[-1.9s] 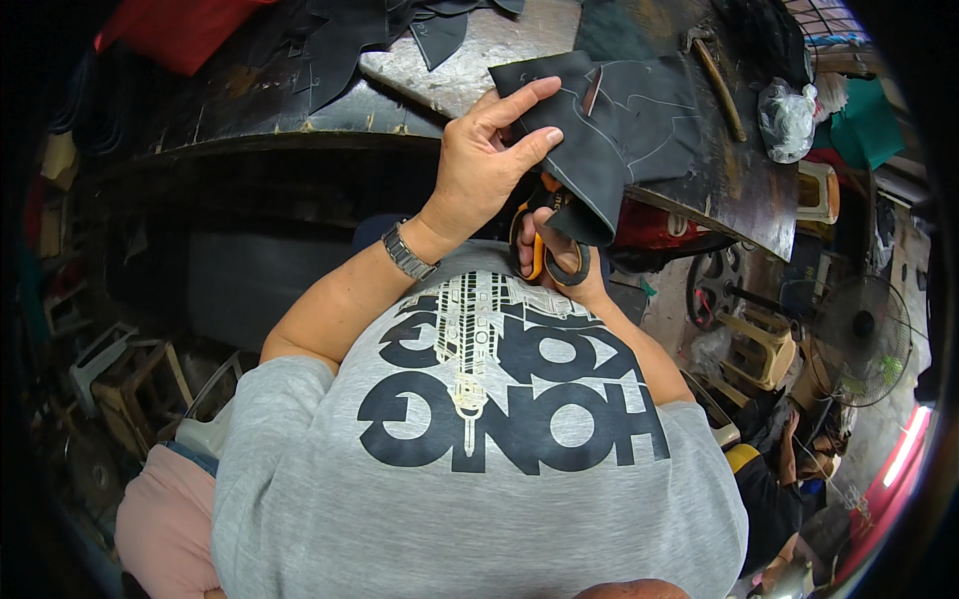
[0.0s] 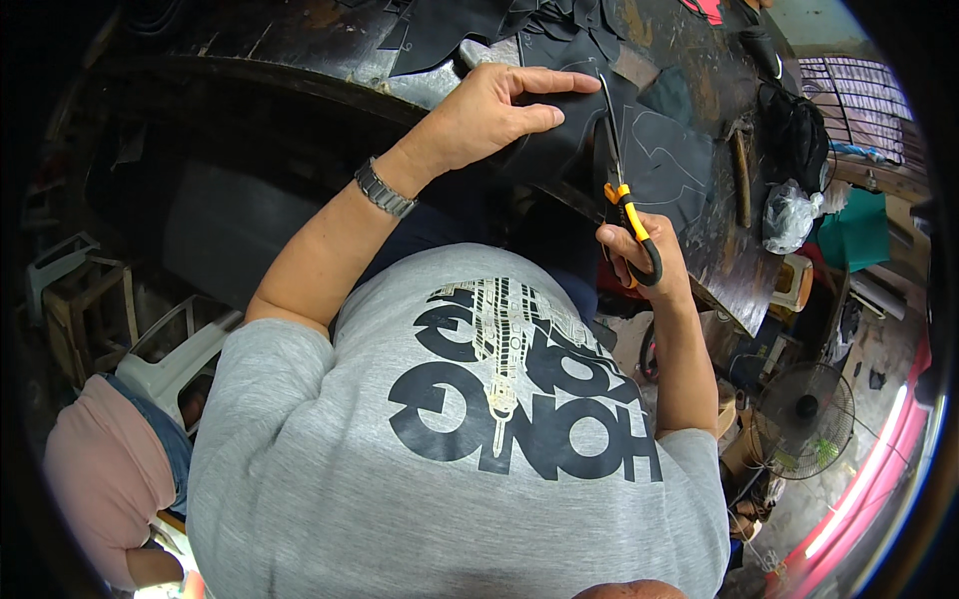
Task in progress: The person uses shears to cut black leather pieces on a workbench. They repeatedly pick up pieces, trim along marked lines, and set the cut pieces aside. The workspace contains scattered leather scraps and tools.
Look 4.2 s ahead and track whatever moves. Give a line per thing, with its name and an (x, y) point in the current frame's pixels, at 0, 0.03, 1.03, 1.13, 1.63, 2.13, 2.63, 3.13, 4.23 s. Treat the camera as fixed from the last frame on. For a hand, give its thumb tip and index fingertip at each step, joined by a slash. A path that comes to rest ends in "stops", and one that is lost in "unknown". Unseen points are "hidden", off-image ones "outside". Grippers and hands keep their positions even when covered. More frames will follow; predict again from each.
orange and black shears: (619, 195) (619, 194) (619, 161) (618, 155) (648, 142) (697, 163) (667, 180) (603, 195) (607, 190)
small black leather pattern piece: hidden hidden hidden hidden (546, 175) (578, 82) (593, 76) (596, 93) (600, 88)
left hand: (563, 117)/(593, 90) (562, 114)/(591, 87) (563, 122)/(588, 78) (563, 125)/(590, 83) (563, 180)/(594, 174) (604, 194)/(642, 119) (630, 142)/(650, 106) (623, 133)/(636, 79) (625, 128)/(632, 55)
right hand: (594, 229)/(611, 247) (594, 227)/(610, 245) (604, 196)/(610, 214) (606, 191)/(608, 209) (611, 175)/(616, 190) (658, 161)/(651, 157) (637, 200)/(609, 203) (569, 227)/(563, 226) (573, 217)/(571, 224)

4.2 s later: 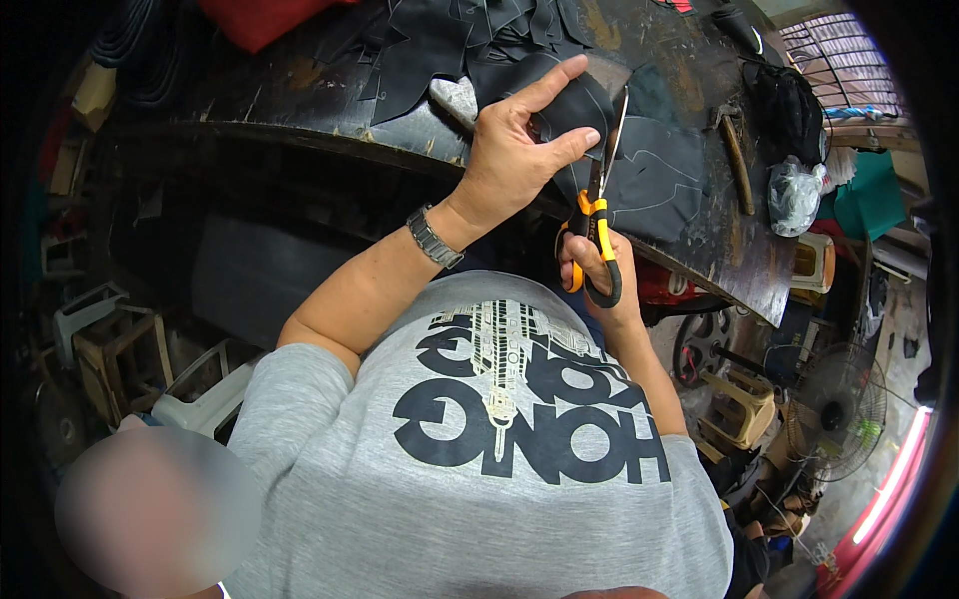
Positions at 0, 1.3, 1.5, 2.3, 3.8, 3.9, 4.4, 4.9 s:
orange and black shears: (593, 207) (581, 232) (585, 225) (581, 237) (579, 228) (578, 226) (567, 238) (572, 231)
small black leather pattern piece: (563, 108) (544, 120) (549, 127) (549, 145) (542, 146) (541, 142) (529, 135) (532, 147)
left hand: (595, 143)/(588, 68) (575, 153)/(578, 78) (580, 168)/(585, 83) (575, 184)/(588, 98) (569, 174)/(567, 91) (569, 177)/(560, 88) (552, 154)/(553, 91) (557, 169)/(549, 89)
right hand: (563, 238)/(565, 246) (558, 266)/(565, 277) (562, 257)/(563, 265) (564, 276)/(555, 273) (557, 262)/(552, 270) (556, 259)/(553, 269) (542, 272)/(552, 285) (540, 261)/(552, 281)

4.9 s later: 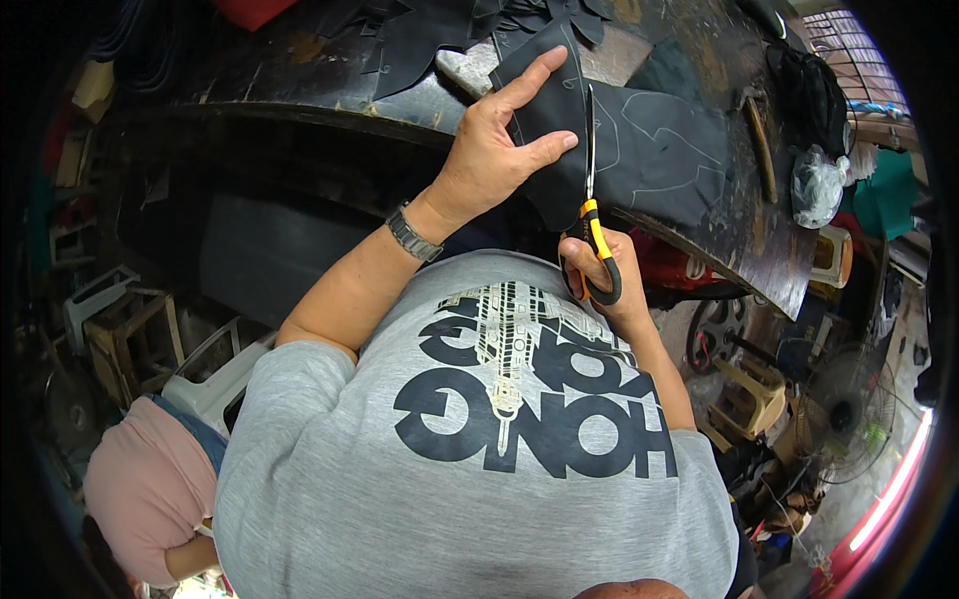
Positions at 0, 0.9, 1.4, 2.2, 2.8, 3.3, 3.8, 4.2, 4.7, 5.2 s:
orange and black shears: (589, 210) (592, 205) (600, 189) (594, 209) (662, 201) (702, 196) (688, 197) (710, 197) (704, 224) (607, 228)
small black leather pattern piece: (547, 120) (553, 140) (557, 169) (555, 182) hidden hidden hidden hidden hidden hidden
left hand: (574, 143)/(566, 59) (575, 171)/(574, 85) (578, 203)/(585, 111) (569, 218)/(588, 136) outside (388, 595)/(500, 560) (466, 108)/(463, 2) (461, 90)/(484, 5) (659, 131)/(660, 78) (652, 124)/(661, 77)
right hand: (555, 240)/(567, 261) (561, 237)/(574, 258) (577, 214)/(575, 240) (567, 237)/(577, 260) (629, 224)/(624, 236) (671, 203)/(666, 213) (648, 206)/(655, 217) (673, 203)/(667, 220) (662, 232)/(662, 243) (572, 260)/(588, 267)

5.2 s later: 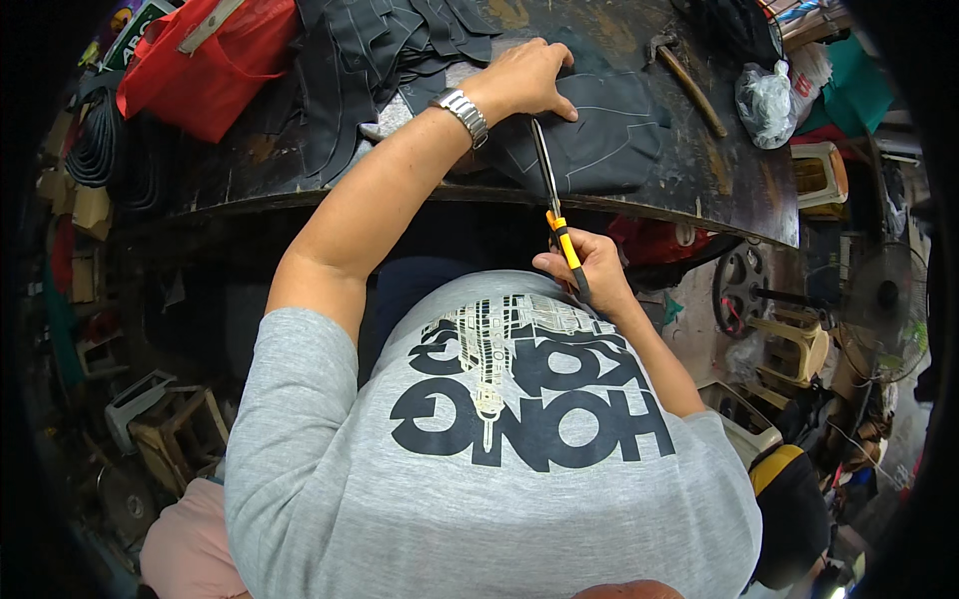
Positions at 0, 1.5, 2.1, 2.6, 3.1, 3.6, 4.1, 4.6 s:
orange and black shears: (557, 222) (568, 206) (568, 208) (563, 213) (563, 220) (568, 206) (570, 211) (572, 213)
black leather sheet with marked outlines: (587, 129) (605, 48) (628, 34) (539, 69) (534, 64) (534, 86) (531, 83) (530, 92)
left hand: (573, 112)/(566, 65) (571, 50)/outside (581, 37)/outside (548, 102)/(510, 41) (546, 89)/(504, 31) (555, 120)/(519, 56) (550, 118)/(530, 62) (549, 131)/(526, 63)
right hand: (533, 261)/(553, 264) (558, 255)/(539, 246) (550, 247)/(542, 241) (547, 251)/(541, 248) (542, 257)/(546, 254) (546, 234)/(551, 250) (556, 239)/(560, 262) (552, 242)/(561, 261)

